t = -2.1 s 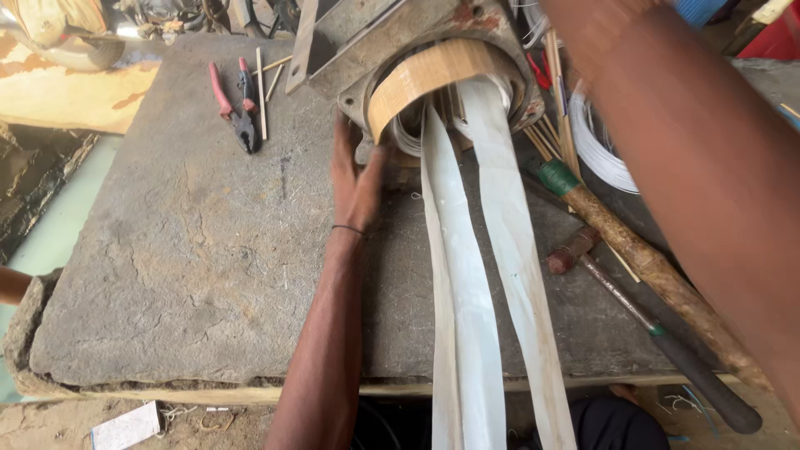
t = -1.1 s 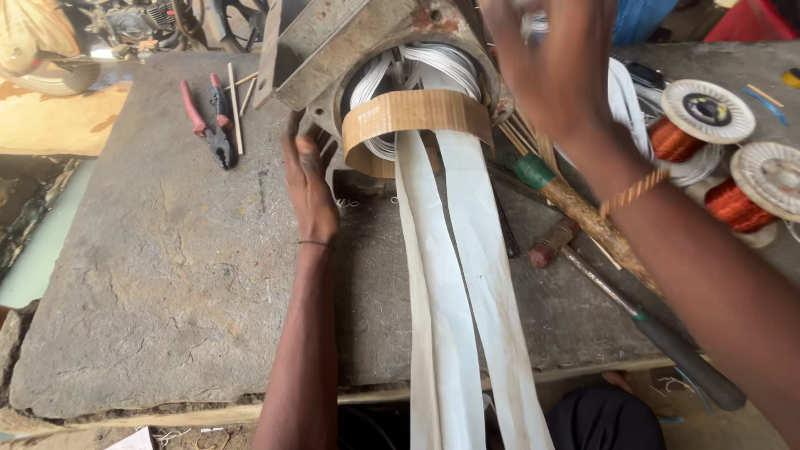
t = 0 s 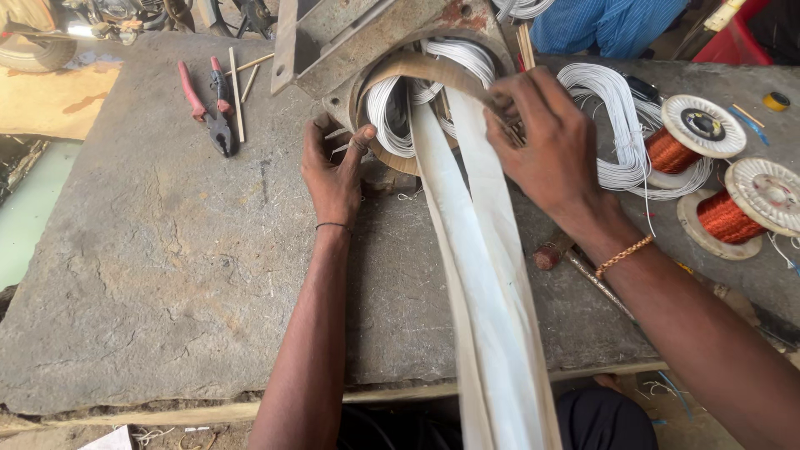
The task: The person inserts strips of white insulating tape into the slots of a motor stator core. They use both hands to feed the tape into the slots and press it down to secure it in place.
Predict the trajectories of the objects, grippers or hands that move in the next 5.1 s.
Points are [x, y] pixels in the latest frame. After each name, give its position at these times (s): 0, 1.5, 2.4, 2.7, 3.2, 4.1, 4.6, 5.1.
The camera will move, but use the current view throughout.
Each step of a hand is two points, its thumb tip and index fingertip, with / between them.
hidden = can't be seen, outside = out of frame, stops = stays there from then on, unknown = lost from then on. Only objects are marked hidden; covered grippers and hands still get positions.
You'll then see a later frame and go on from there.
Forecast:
metal motor stator housing with white windings: [398, 63] [412, 66] [415, 79] [413, 67] [416, 72] [418, 64] [424, 57] [426, 59]
curved brown cardboard band: [428, 67] [422, 45] stops
left hand: [374, 130]/[342, 122] [378, 149]/[348, 135] [388, 158]/[349, 138] [392, 154]/[347, 126] [397, 130]/[370, 135] [400, 143]/[374, 136] [407, 142]/[374, 134] [412, 141]/[379, 128]
right hand: [488, 109]/[492, 96] [507, 90]/[515, 55] [497, 117]/[511, 64] [472, 116]/[518, 48] [476, 80]/[508, 36] [471, 82]/[510, 25] [430, 124]/[427, 97] [436, 146]/[450, 135]

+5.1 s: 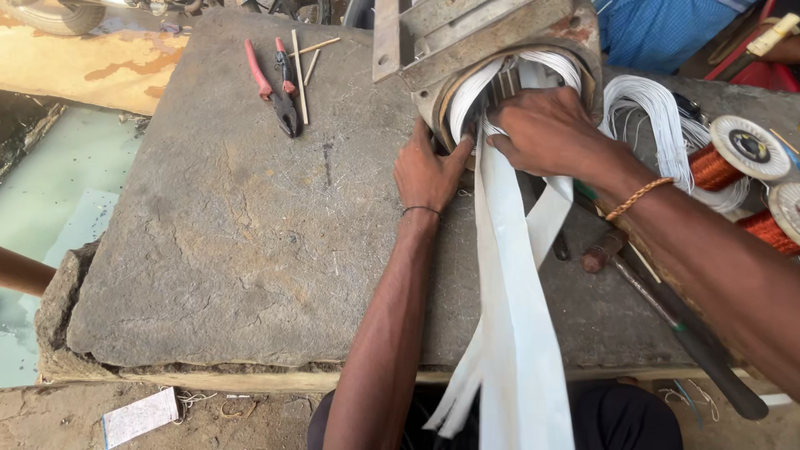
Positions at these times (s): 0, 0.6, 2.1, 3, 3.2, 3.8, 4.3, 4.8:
metal motor stator housing with white windings: [498, 60] [497, 59] [493, 88] [517, 98] stops
creased white insulating strip: [512, 288] [512, 288] [533, 358] [485, 338] stops
creased white insulating strip: [546, 225] [546, 225] [546, 225] [575, 298] [668, 313] [574, 299] stops
left hand: [471, 138]/[436, 123] [474, 145]/[416, 126] [529, 418]/[517, 449] [424, 430]/[433, 420] [446, 389]/[451, 378] [526, 149]/[526, 154] [531, 339]/[509, 327] [490, 161]/[482, 125]
right hand: [494, 145]/[507, 135] [501, 149]/[496, 139] [487, 141]/[480, 125] [580, 222]/[580, 189] [632, 212]/[572, 194] [634, 215]/[581, 211] [599, 250]/[589, 232] [595, 251]/[583, 241]

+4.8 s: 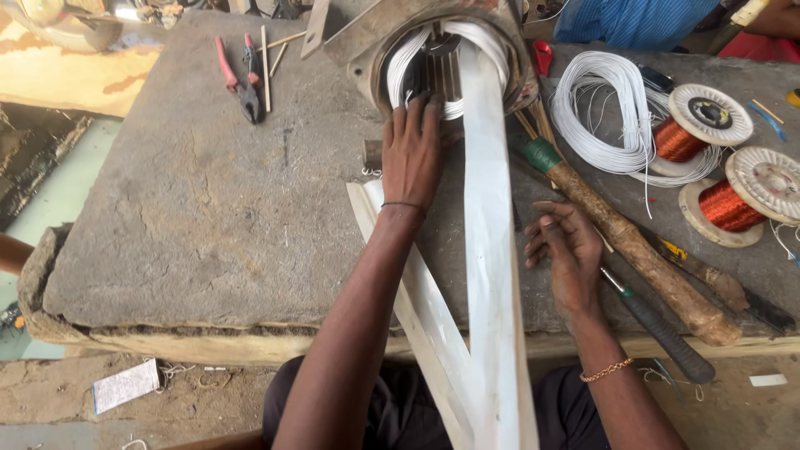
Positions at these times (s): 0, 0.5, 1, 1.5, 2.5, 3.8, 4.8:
creased white insulating strip: [491, 250] [491, 250] [491, 250] [491, 250] [491, 250] [490, 231] [708, 266]
left hand: [446, 135]/[434, 98] [420, 139]/[433, 104] [423, 129]/[425, 118] [418, 145]/[392, 110] [470, 90]/[459, 66] [467, 129]/[464, 89] [500, 112]/[493, 77]
right hand: [544, 218]/[536, 209] [534, 228]/[527, 220] [531, 231]/[519, 226] [539, 221]/[528, 218] outside [505, 145]/[490, 152] [690, 351]/[726, 353]

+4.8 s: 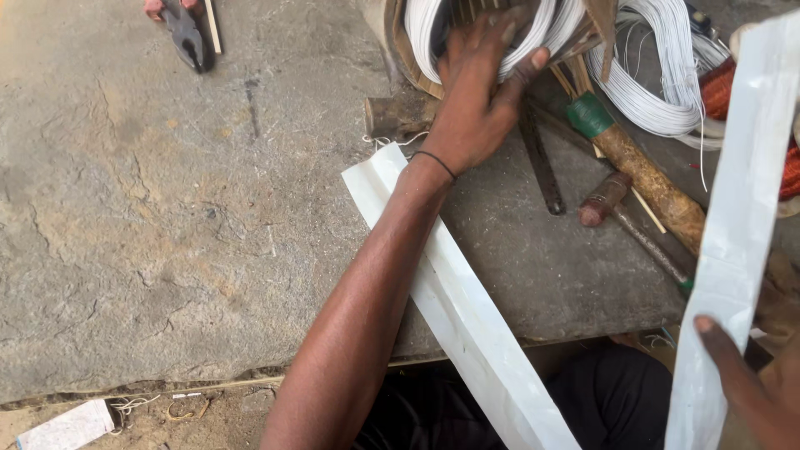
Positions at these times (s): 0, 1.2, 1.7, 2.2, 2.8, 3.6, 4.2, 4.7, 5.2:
metal motor stator housing with white windings: [488, 31] [482, 56] [481, 61] [480, 56] [481, 1] outside outside stops
creased white insulating strip: [735, 238] [610, 253] stops
curved brown cardboard band: [600, 27] [600, 27] [600, 27] [600, 27] outside outside outside outside outside
left hand: [539, 57]/[528, 7] [533, 109]/[508, 16] [536, 95]/[515, 26] [551, 73]/[528, 26] [520, 55]/[505, 12] [458, 23]/outside [385, 32]/[366, 19] [389, 12]/[369, 17] [414, 19]/[390, 9]
right hand: [705, 323]/[735, 321] [587, 25]/outside unknown

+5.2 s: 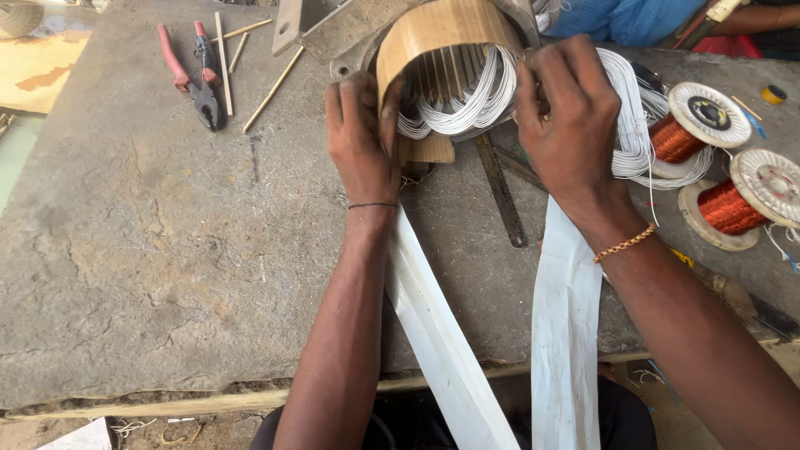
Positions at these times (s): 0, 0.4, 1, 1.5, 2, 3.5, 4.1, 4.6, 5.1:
metal motor stator housing with white windings: [431, 56] [431, 57] [428, 58] [424, 57] [413, 65] [408, 41] [415, 43] [423, 55] [428, 52]
left hand: [389, 86]/[370, 79] [391, 88]/[374, 85] [388, 94]/[333, 72] [376, 104]/[350, 67] [337, 117]/[312, 97] [354, 124]/[291, 76] [452, 144]/[324, 47] [424, 96]/[327, 50] [434, 108]/[329, 47]
right hand: [522, 71]/[528, 78] [527, 63]/[530, 75] [519, 52]/outside [449, 181]/[465, 160] [440, 157]/[445, 138] [494, 128]/[519, 74] [478, 124]/[448, 23] [457, 69]/[469, 13] [478, 101]/[567, 51]

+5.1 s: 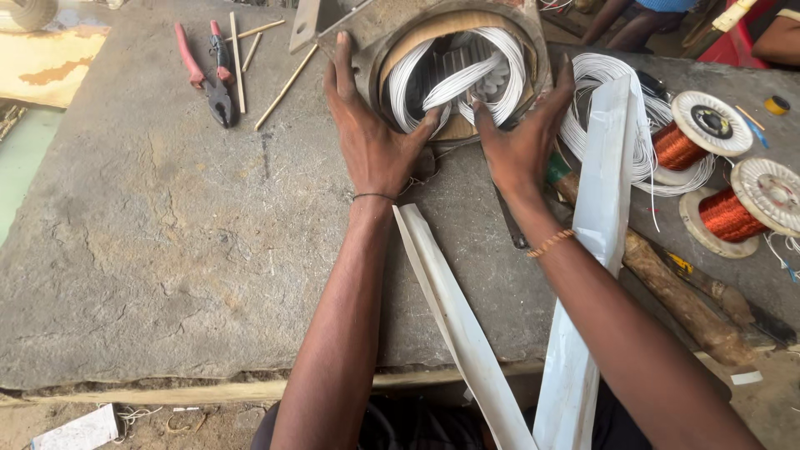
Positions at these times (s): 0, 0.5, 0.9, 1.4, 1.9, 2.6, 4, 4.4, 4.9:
left hand: [443, 111]/[345, 51] [449, 116]/[346, 49] [371, 91]/[306, 56] [424, 155]/[424, 121] [449, 142]/[431, 53] [438, 170]/[432, 136] [423, 143]/[415, 144] [435, 139]/[430, 135] [437, 125]/[418, 125]
right hand: [484, 104]/[572, 58] [493, 111]/[573, 58] [474, 140]/[470, 96] [493, 150]/[472, 111] [515, 169]/[482, 124] [466, 133]/[453, 111] [467, 99]/[470, 86] [491, 126]/[476, 106] [478, 95]/[555, 33]

